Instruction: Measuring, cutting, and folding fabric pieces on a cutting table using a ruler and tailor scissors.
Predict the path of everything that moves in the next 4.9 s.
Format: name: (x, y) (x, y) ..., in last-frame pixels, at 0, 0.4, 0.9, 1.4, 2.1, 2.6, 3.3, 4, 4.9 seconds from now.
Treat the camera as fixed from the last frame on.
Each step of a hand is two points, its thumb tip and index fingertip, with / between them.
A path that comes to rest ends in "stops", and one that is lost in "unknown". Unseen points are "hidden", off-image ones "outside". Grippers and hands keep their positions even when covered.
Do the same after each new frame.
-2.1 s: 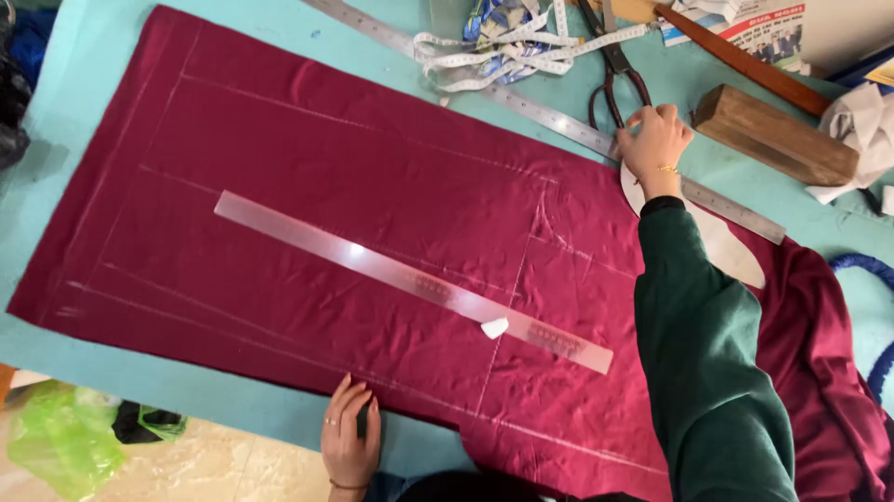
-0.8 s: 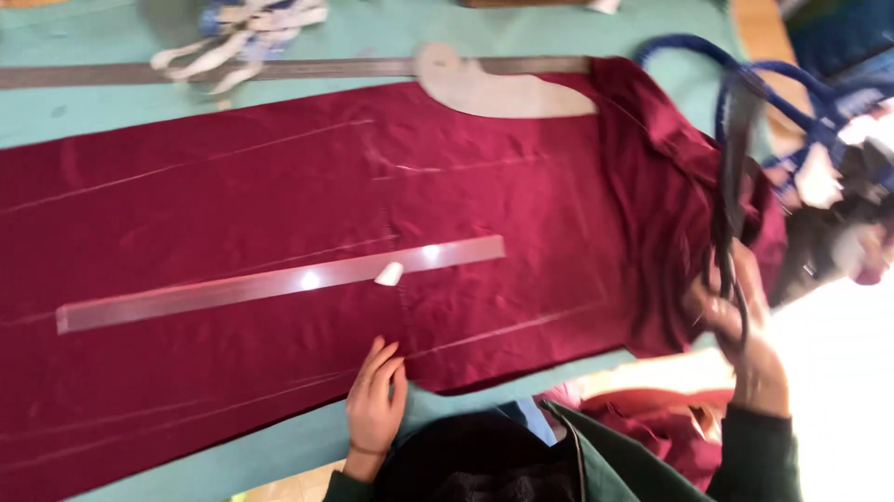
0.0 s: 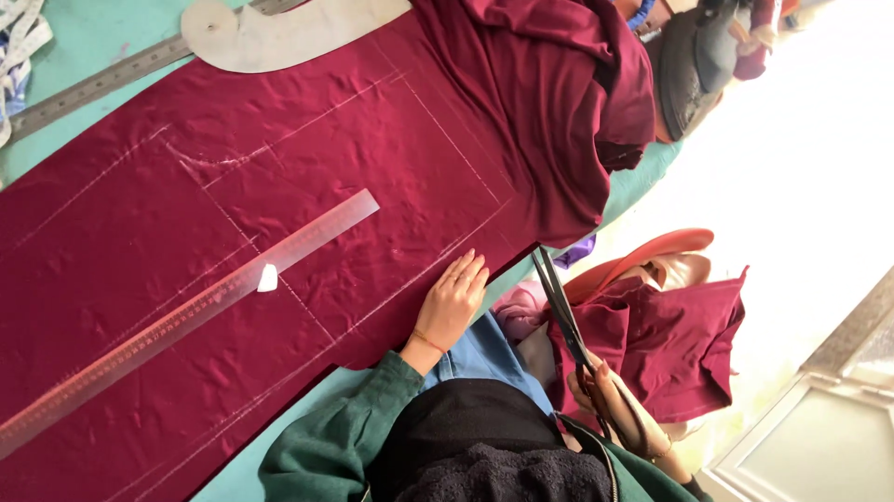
black tailor scissors: (576, 342) (550, 319) (546, 310) (551, 298) (572, 246) (562, 234) (539, 203) (507, 166) (469, 118)
left hand: (483, 285)/(487, 270) (491, 275)/(498, 258) (493, 276)/(499, 257) (495, 274)/(499, 255) (497, 260)/(509, 246) (494, 259)/(505, 247) stops
right hand: (600, 364)/(557, 344) (559, 332)/(538, 313) (555, 325)/(532, 326) (558, 312)/(540, 315) (580, 246)/(565, 264) (569, 237)/(572, 271) (539, 209)/(545, 238) (508, 172)/(520, 201) (469, 130)/(493, 150)

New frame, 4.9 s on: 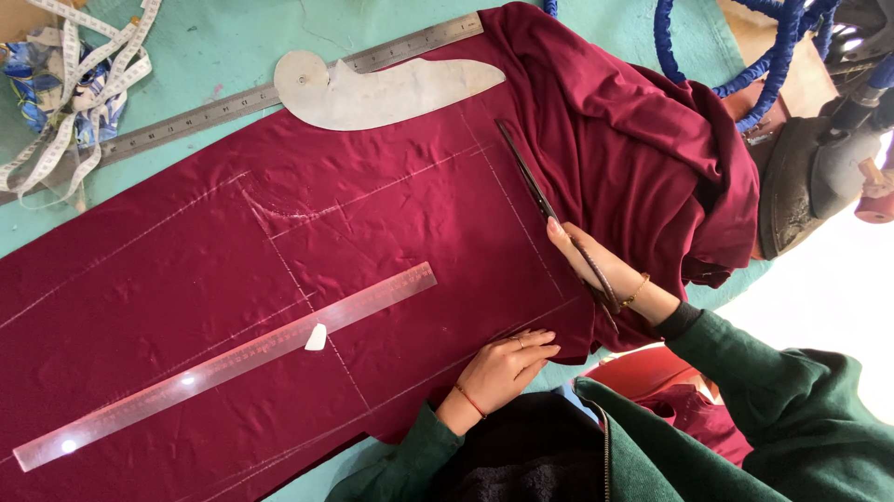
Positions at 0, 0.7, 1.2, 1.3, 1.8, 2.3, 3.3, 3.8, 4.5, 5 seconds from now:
black tailor scissors: (549, 212) (554, 212) (583, 184) (590, 165) (634, 191) (692, 283) (664, 257) (657, 256) (644, 268) (635, 271)
left hand: (542, 358)/(556, 349) (546, 356)/(559, 346) (568, 301)/(568, 281) (555, 243)/(550, 225) (544, 357)/(545, 339) (589, 370)/(576, 348) (571, 339)/(583, 328) (566, 337)/(583, 324) (569, 335)/(584, 324) (574, 333)/(585, 323)
right hand: (547, 225)/(568, 250) (552, 222)/(576, 247) (593, 183)/(590, 214) (601, 166)/(600, 192) (651, 191)/(676, 210) (721, 295)/(706, 310) (700, 266)/(647, 256) (692, 264)/(639, 257) (672, 281)/(623, 272) (662, 281)/(623, 275)

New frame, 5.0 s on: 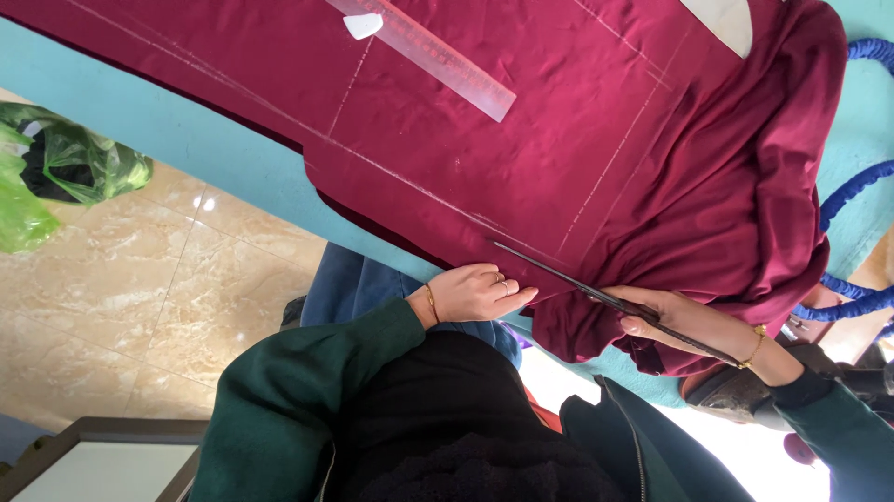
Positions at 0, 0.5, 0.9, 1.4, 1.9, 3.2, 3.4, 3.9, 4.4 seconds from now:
black tailor scissors: (609, 300) (582, 290) (553, 274) (528, 263) (501, 243) (422, 209) (413, 207) (371, 187) (331, 166)
burgundy fabric strip: hidden hidden hidden hidden hidden (389, 235) (389, 235) (376, 224) (376, 223)
left hand: (516, 286)/(532, 289) (514, 293)/(532, 294) (515, 297)/(529, 296) (513, 296)/(531, 297) (518, 298)/(530, 296) (397, 249)/(385, 231) (395, 251)/(381, 234) (387, 257)/(372, 238) (384, 260)/(372, 240)
right hand: (621, 325)/(593, 295) (576, 306)/(562, 294) (553, 291)/(550, 296) (531, 277)/(534, 287) (511, 259)/(521, 272) (427, 225)/(440, 244) (420, 225)/(439, 243) (372, 198)/(400, 222) (330, 181)/(366, 204)

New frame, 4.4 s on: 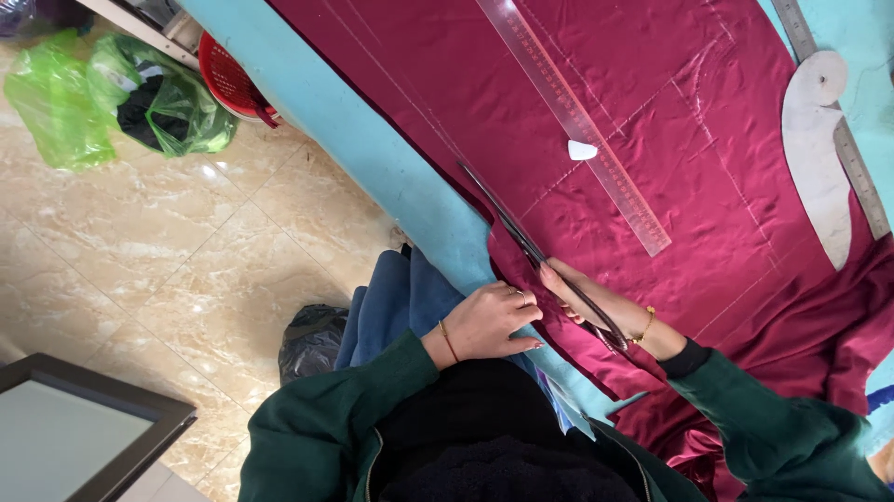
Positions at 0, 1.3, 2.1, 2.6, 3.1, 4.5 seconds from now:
black tailor scissors: (534, 254) (497, 207) (463, 166) (445, 145) (449, 146) (406, 90)
burgundy fabric strip: (542, 307) (494, 245) (465, 193) (453, 184) (443, 174) (356, 67)
left hand: (541, 342)/(530, 319) (454, 193)/(459, 180) (454, 199)/(461, 189) (447, 196)/(457, 188) (438, 194)/(451, 184) (326, 45)/(345, 48)
right hand: (538, 269)/(545, 291) (501, 221)/(506, 245) (465, 180)/(476, 209) (444, 156)/(459, 189) (466, 163)/(461, 182) (415, 97)/(414, 130)

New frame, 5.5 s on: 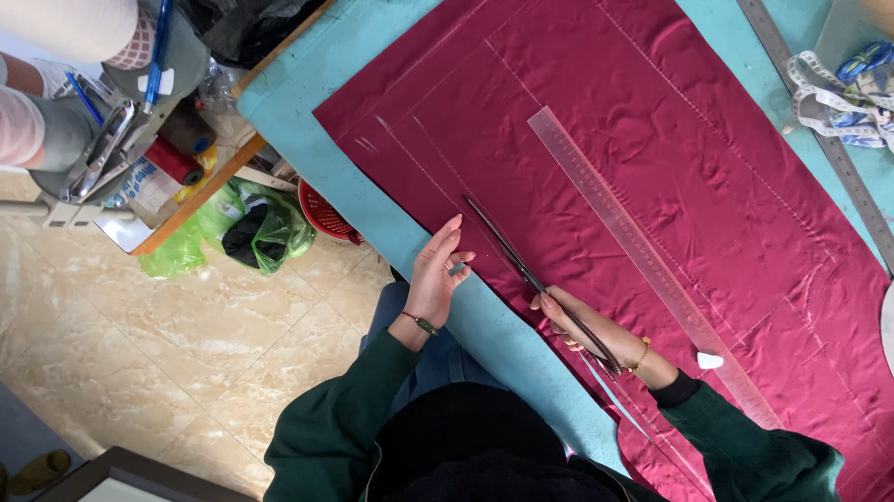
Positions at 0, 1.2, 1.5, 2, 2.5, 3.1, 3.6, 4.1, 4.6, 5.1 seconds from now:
black tailor scissors: (534, 283) (498, 239) (478, 213) (467, 198) (468, 196) (450, 161) (429, 140) (525, 187) (577, 290) (451, 308)
burgundy fabric strip: (489, 273) (482, 267) (478, 265) (480, 263) (478, 262) (479, 259) (481, 261) (473, 326) (172, 273) (96, 165)
left hand: (458, 235)/(459, 219) (454, 239)/(459, 225) (453, 238)/(459, 224) (453, 236)/(459, 223) (453, 236)/(458, 222) (456, 240)/(461, 226) (456, 238)/(463, 225) (453, 328)/(451, 348) (113, 239)/(98, 239) (21, 141)/outside
right hand: (540, 290)/(543, 313) (499, 248)/(505, 271) (480, 224)/(489, 249) (465, 205)/(481, 231) (467, 202)/(478, 229) (457, 174)/(469, 197) (432, 148)/(449, 173) (540, 209)/(523, 230) (588, 315)/(561, 320) (444, 325)/(435, 324)

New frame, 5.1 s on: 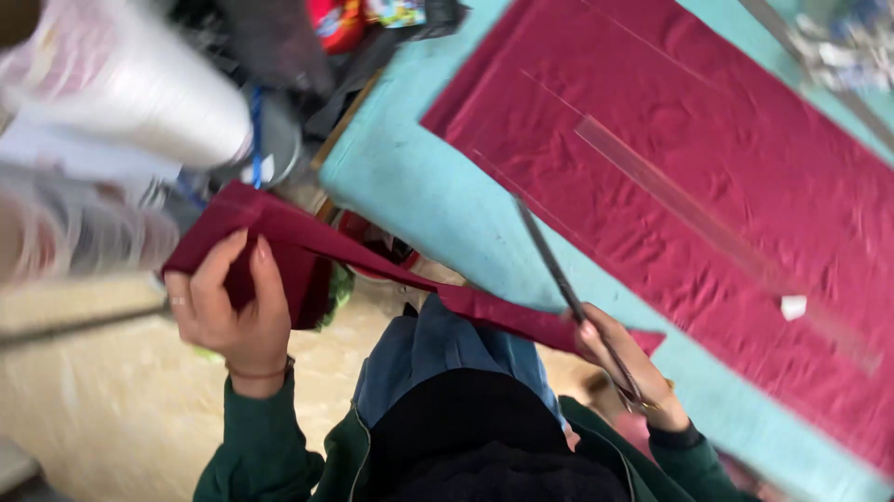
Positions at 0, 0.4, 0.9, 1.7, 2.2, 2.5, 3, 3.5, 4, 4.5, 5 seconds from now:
black tailor scissors: (576, 307) (548, 340) (558, 412) (520, 415) (494, 352) (478, 305) (432, 240) (415, 191) (418, 177) (418, 175) (446, 133)
burgundy fabric strip: (307, 244) (418, 231) (495, 269) (374, 252) (371, 264) (337, 211) (368, 243) hidden hidden hidden hidden
left hand: (253, 237)/(238, 236) (454, 275)/(450, 251) (536, 336)/(553, 313) (380, 275)/(374, 266) (362, 244)/(372, 230) (318, 217)/(325, 203) (460, 151)/(473, 120) (439, 144)/(455, 114) (446, 136)/(455, 128) (442, 126)/(449, 121) (441, 119)/(447, 114)
right hand: (578, 322)/(560, 325) (546, 364)/(528, 347) (553, 438)/(530, 419) (520, 442)/(500, 422) (483, 383)/(492, 351) (485, 327)/(471, 303) (447, 246)/(418, 239) (413, 199)/(400, 191) (411, 180)/(398, 181) (412, 176)/(391, 186) (442, 133)/(423, 149)

